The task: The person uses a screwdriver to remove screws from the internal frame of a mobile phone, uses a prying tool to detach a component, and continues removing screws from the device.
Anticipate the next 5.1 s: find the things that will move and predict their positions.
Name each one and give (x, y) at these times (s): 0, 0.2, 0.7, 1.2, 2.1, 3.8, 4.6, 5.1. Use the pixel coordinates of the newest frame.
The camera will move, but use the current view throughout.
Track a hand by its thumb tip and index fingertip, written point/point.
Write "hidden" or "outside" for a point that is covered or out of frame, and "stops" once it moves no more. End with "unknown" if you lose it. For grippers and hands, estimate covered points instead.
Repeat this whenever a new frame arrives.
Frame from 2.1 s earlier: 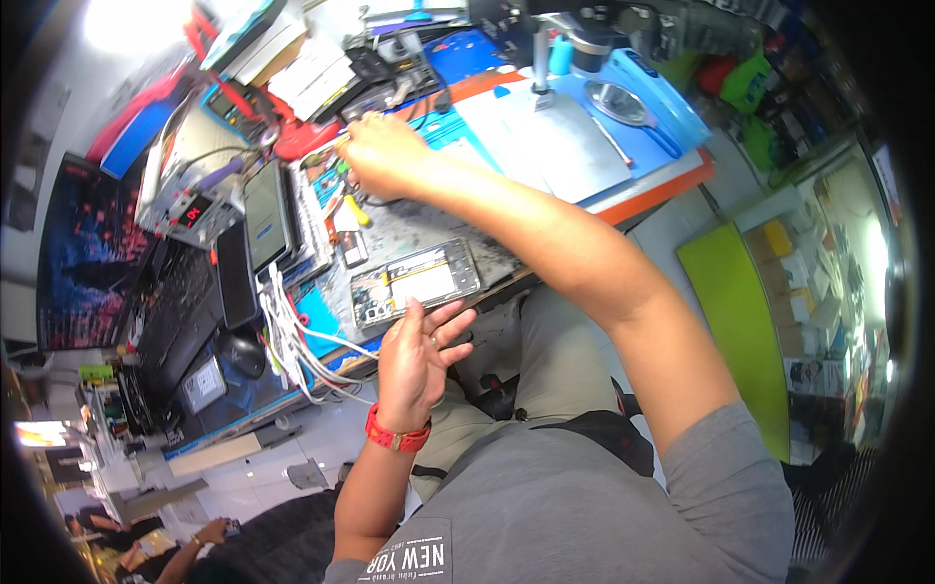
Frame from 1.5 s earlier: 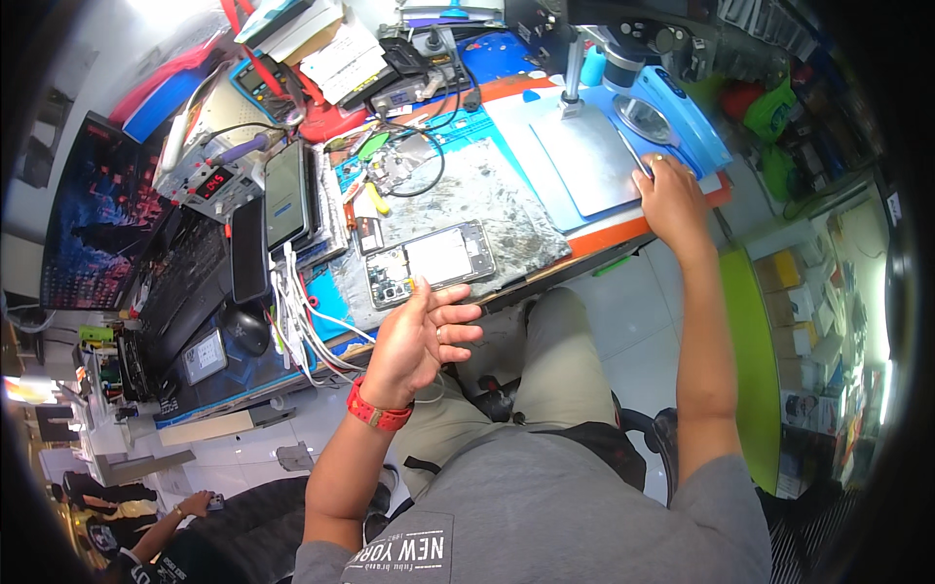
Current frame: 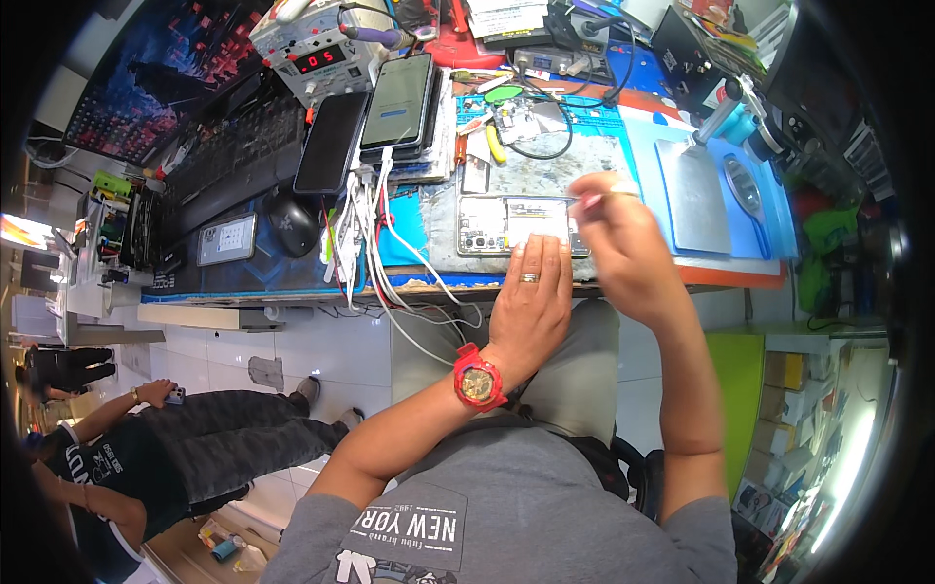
slim silver screwdriver: (589, 204) (517, 229) (510, 222) (509, 220) (626, 236) (617, 221) stops
left hand: (558, 286)/(562, 247) (559, 292)/(563, 254) (564, 294)/(564, 256) (565, 292)/(563, 250) (555, 287)/(557, 246) (557, 285)/(558, 243) (564, 266)/(562, 242) (568, 259)/(569, 238)
right hand: (580, 216)/(576, 185) (520, 244)/(519, 230) (520, 242)/(521, 229) (518, 242)/(516, 222) (613, 231)/(625, 212) (595, 233)/(608, 208) (593, 228)/(613, 200) (594, 228)/(614, 203)

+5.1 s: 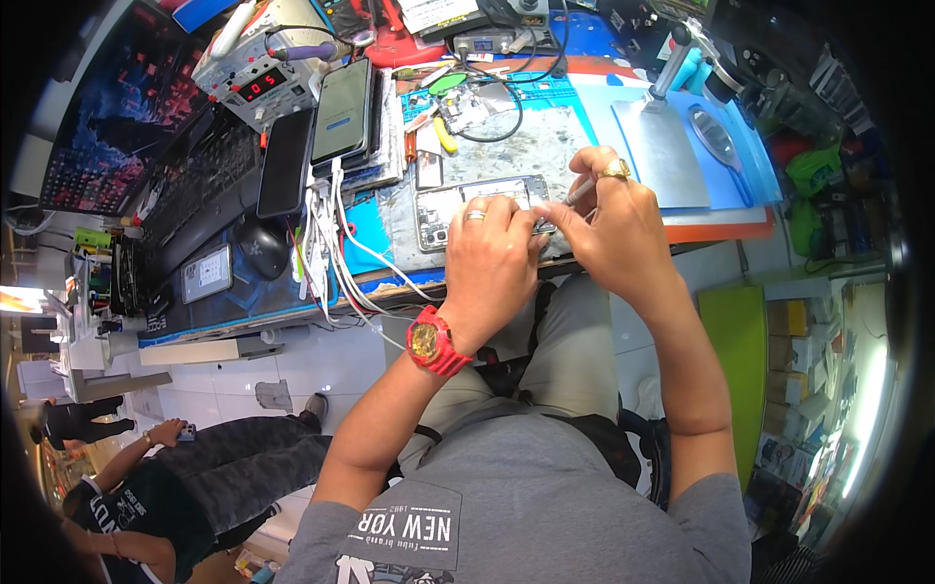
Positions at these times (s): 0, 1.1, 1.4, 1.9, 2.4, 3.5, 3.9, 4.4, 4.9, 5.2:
slim silver screwdriver: (576, 196) (620, 192) (609, 202) (568, 200) (562, 196) (581, 202) (583, 204) stops
left hand: (536, 239)/(533, 217) (475, 160)/(474, 160) (477, 165)/(478, 157) (533, 246)/(527, 221) (530, 238)/(525, 219) (540, 237)/(533, 217) (348, 165)/(321, 173) (332, 165)/(319, 173) (329, 164)/(323, 175) (340, 164)/(307, 180)
right hand: (555, 204)/(571, 174) (602, 193)/(622, 163) (584, 209)/(599, 177) (553, 213)/(562, 190) (558, 207)/(564, 190) (569, 210)/(575, 182) (568, 211)/(577, 180) stops

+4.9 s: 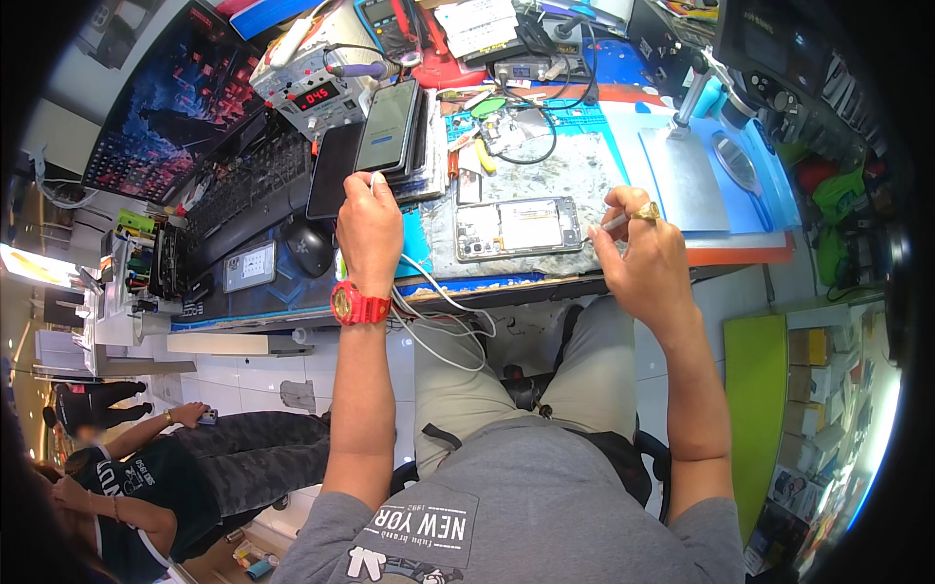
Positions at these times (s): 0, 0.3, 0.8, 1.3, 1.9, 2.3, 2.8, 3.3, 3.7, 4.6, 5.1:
slim silver screwdriver: (614, 223) (614, 225) (606, 221) (605, 219) (619, 212) (615, 212) (630, 207) (624, 218) (624, 219) (610, 223) (619, 218)
smartphone with greenish lit screen: (386, 127) (386, 127) (378, 119) (387, 116) (364, 134) (329, 155) hidden hidden hidden hidden hidden
left hand: (377, 175)/(371, 185) (388, 176)/(355, 188) (411, 140)/(349, 133) (408, 142)/(365, 136) (386, 152)/(367, 142) (344, 174)/(319, 139) (455, 223)/(436, 208) (565, 254)/(565, 233) (567, 246)/(565, 240) stops
right hand: (598, 230)/(609, 201) (599, 231)/(609, 201) (596, 230)/(607, 201) (590, 226)/(600, 199) (596, 225)/(607, 201) (594, 224)/(607, 191) (614, 212)/(627, 180) (609, 223)/(620, 192) (605, 226)/(620, 191) (596, 227)/(613, 201) (601, 226)/(617, 199)

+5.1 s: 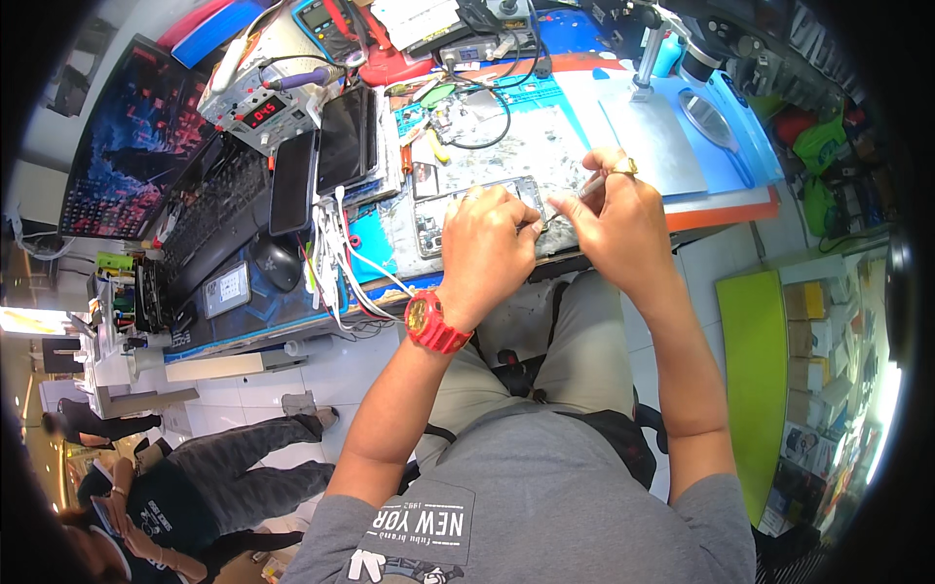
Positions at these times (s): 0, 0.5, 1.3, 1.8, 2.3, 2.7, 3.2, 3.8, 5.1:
slim silver screwdriver: (584, 191) (587, 192) (584, 178) (552, 170) (561, 168) (560, 171) (564, 168) (565, 169) (555, 174)
left hand: (533, 227)/(531, 225) (534, 228)/(532, 224) (500, 184)/(498, 172) (514, 216)/(509, 214) (515, 216)/(509, 214) (516, 217)/(510, 214) (520, 219)/(515, 203) (489, 172)/(479, 160) (510, 209)/(507, 203)
right hand: (566, 202)/(580, 171) (570, 202)/(583, 170) (566, 184)/(578, 156) (541, 180)/(546, 159) (549, 179)/(557, 157) (551, 179)/(552, 154) (552, 179)/(554, 149) (549, 177)/(555, 150) (545, 187)/(549, 160)

